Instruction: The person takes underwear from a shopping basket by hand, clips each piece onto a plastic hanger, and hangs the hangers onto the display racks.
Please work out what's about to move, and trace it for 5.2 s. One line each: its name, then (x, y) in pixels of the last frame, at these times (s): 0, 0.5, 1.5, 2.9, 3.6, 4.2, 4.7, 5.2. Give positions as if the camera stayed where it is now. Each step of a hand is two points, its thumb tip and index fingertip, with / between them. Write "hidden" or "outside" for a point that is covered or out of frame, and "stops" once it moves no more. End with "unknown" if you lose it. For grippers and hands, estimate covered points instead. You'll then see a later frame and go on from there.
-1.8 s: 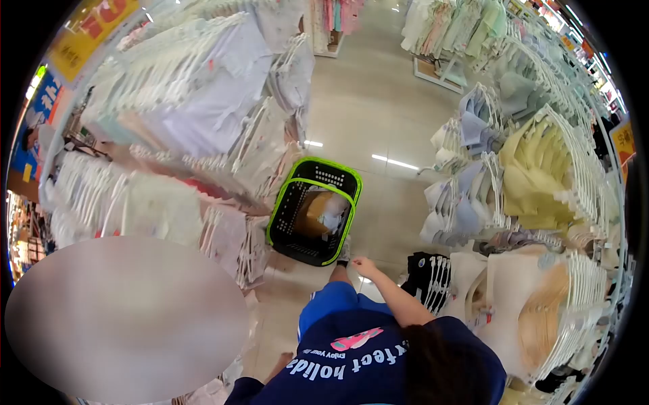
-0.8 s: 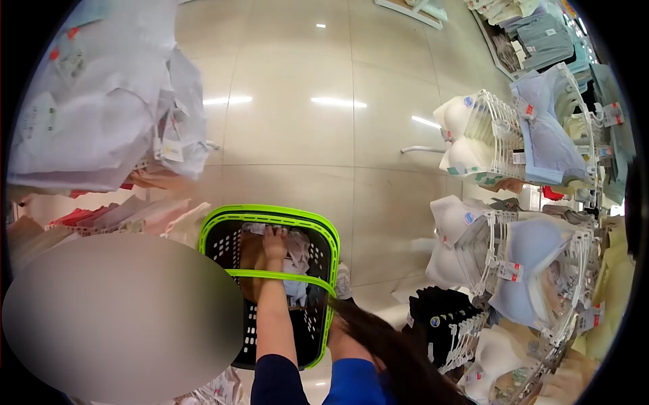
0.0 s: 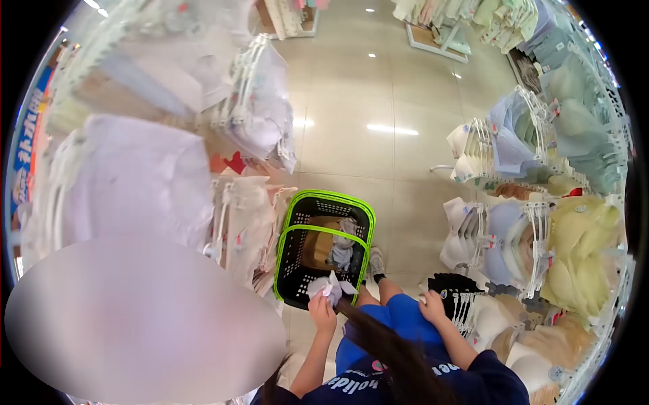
pale lilac underwear: (329, 290) (340, 357) outside outside hidden hidden outside outside
left hand: (328, 300)/(326, 294) (330, 367)/(311, 380) outside outside unknown
right hand: (418, 301)/(421, 295) (352, 331)/(340, 316) outside outside outside outside outside outside

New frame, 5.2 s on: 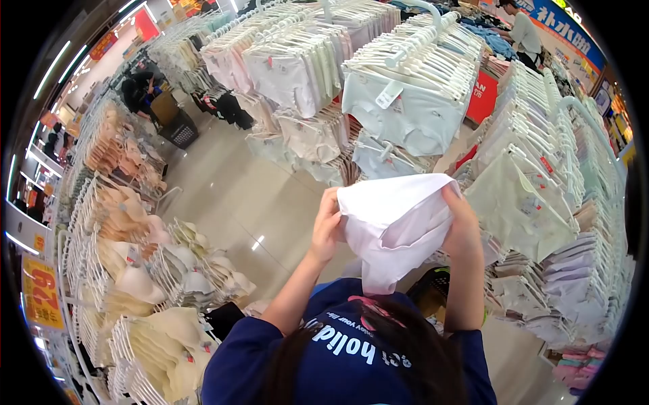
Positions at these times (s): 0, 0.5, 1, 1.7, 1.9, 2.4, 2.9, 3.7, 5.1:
pale lilac underwear: (393, 223) (397, 209) (325, 207) (371, 218) (384, 246) (427, 250) (422, 244) (379, 250) (455, 353)
left hand: (338, 216)/(347, 189) (350, 237)/(333, 185) (315, 214)/(285, 143) (350, 238)/(335, 179) (371, 246)/(370, 199) (391, 259)/(391, 223) (416, 273)/(416, 234) (355, 237)/(375, 226) (409, 342)/(415, 346)
right hand: (445, 184)/(423, 177) (458, 166)/(437, 161) (377, 218)/(390, 188) (398, 237)/(419, 193) (400, 241)/(408, 216) (469, 219)/(449, 229) (429, 253)/(429, 258) (398, 257)/(389, 261) (492, 337)/(478, 336)

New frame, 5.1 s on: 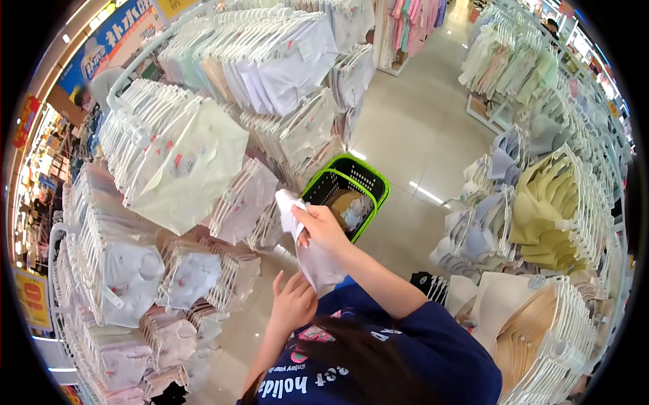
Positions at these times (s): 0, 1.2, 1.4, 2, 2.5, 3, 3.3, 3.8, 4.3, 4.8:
pale lilac underwear: (312, 253) (272, 246) (282, 228) (326, 172) (392, 123) (404, 90) (413, 85) (382, 95) (394, 83) (404, 46)
left hand: (312, 295)/(316, 289) (217, 260)/(182, 230) (232, 247)/(197, 211) (279, 178)/(252, 145) (351, 118)/(342, 111) (390, 100)/(395, 106) (396, 88)/(408, 93) (369, 100)/(374, 102) (384, 78)/(381, 83) (398, 41)/(398, 48)
right hand: (294, 208)/(294, 227) (313, 231)/(287, 233) (338, 199)/(300, 219) (384, 172)/(368, 175) (420, 104)/(404, 109) (420, 83)/(405, 84) (422, 84)/(409, 85) (389, 90)/(382, 101) (398, 83)/(399, 95) (404, 56)/(392, 51)

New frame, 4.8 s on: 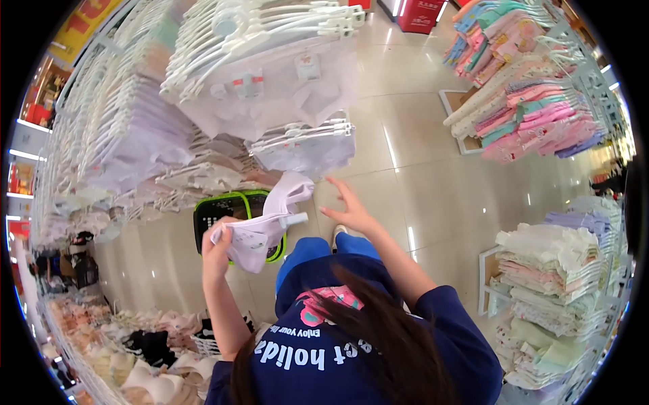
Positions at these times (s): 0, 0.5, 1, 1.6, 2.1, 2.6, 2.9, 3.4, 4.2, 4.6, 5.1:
pale lilac underwear: (264, 228) (255, 252) (256, 227) (235, 239) (239, 236) (237, 223) (238, 219) (234, 223) (261, 241) (254, 232) (250, 243)
white plastic clip hanger: hidden hidden hidden (290, 138) (286, 140) (287, 139) (290, 146) (266, 186) (268, 218) (313, 209) (297, 222)
left hand: (225, 225)/(240, 226) (164, 218)/(179, 214) (183, 211)/(192, 207) (224, 234)/(227, 231) (219, 236)/(223, 233) (219, 227)/(222, 220) (219, 223)/(221, 217) (218, 215)/(222, 204) (257, 237)/(266, 229) (240, 228)/(238, 215) (231, 218)/(233, 209)
right hand: (321, 211)/(327, 182) (311, 219)/(296, 223) (303, 212)/(302, 216) (310, 143)/(311, 132) (309, 140)/(309, 134) (310, 139)/(313, 136) (327, 152)/(329, 148) (310, 195)/(315, 189) (263, 221)/(251, 194) (294, 199)/(293, 181) (276, 219)/(273, 204)

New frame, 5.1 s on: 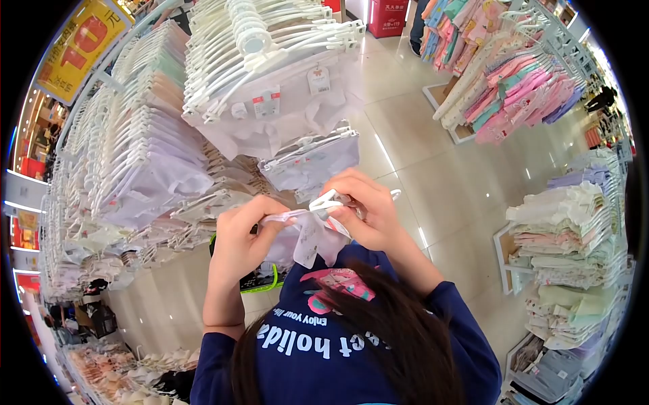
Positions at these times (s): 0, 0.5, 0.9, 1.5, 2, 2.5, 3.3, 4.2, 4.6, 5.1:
pale lilac underwear: (306, 238) (310, 226) (301, 222) (284, 203) (278, 120) (298, 75) (338, 171) (327, 210) (333, 196) (343, 196)
white plastic clip hanger: (350, 208) (340, 211) (334, 201) (328, 194) (359, 170) (339, 116) (470, 225) (429, 250) (442, 246) (438, 244)
left hand: (283, 218)/(285, 209) (291, 211)/(288, 204) (293, 197)/(284, 189) (271, 167)/(267, 162) (336, 210)/(325, 212) (296, 162)/(295, 145) (295, 205)/(271, 193) (317, 204)/(301, 184) (294, 197)/(306, 167) (275, 201)/(288, 178)
right hand: (330, 209)/(325, 195) (318, 206)/(315, 195) (307, 202)/(306, 187) (295, 179)/(293, 170) (276, 32)/(294, 67) outside (449, 125)/(439, 110) (380, 202)/(374, 188) (398, 195)/(393, 184) (418, 188)/(415, 180)

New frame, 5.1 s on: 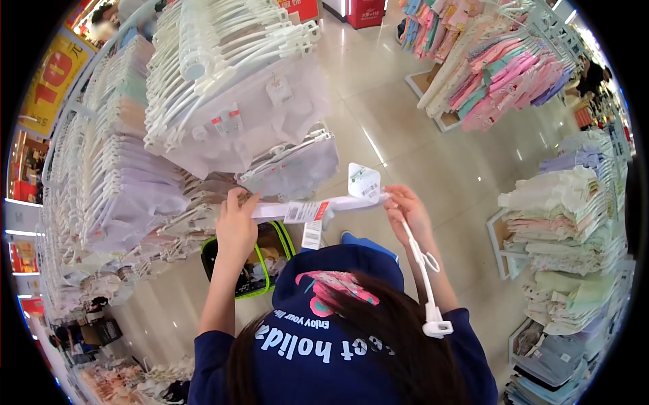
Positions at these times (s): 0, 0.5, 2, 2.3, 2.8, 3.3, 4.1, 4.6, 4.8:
pale lilac underwear: (314, 210) (326, 228) (309, 259) (280, 240) (264, 229) (271, 218) (271, 218) (264, 229) (255, 231)
white plastic clip hanger: (418, 253) (406, 195) (322, 237) (333, 224) (317, 212) (290, 189) (287, 187) (281, 196) (274, 200)
left hand: (248, 220)/(257, 195) (277, 242)/(277, 230) (312, 243)/(305, 233) (273, 256)/(271, 238) (258, 211)/(247, 206) (254, 182)/(246, 176) (264, 183)/(258, 177) (261, 192)/(253, 184) (252, 192)/(242, 185)
right hand: (394, 194)/(391, 186) (400, 187)/(391, 179) (322, 242)/(316, 227) (332, 217)/(323, 187) (318, 214)/(315, 202) (283, 188)/(285, 179) (286, 179)/(287, 173) (276, 196)/(276, 177) (290, 189)/(294, 167)

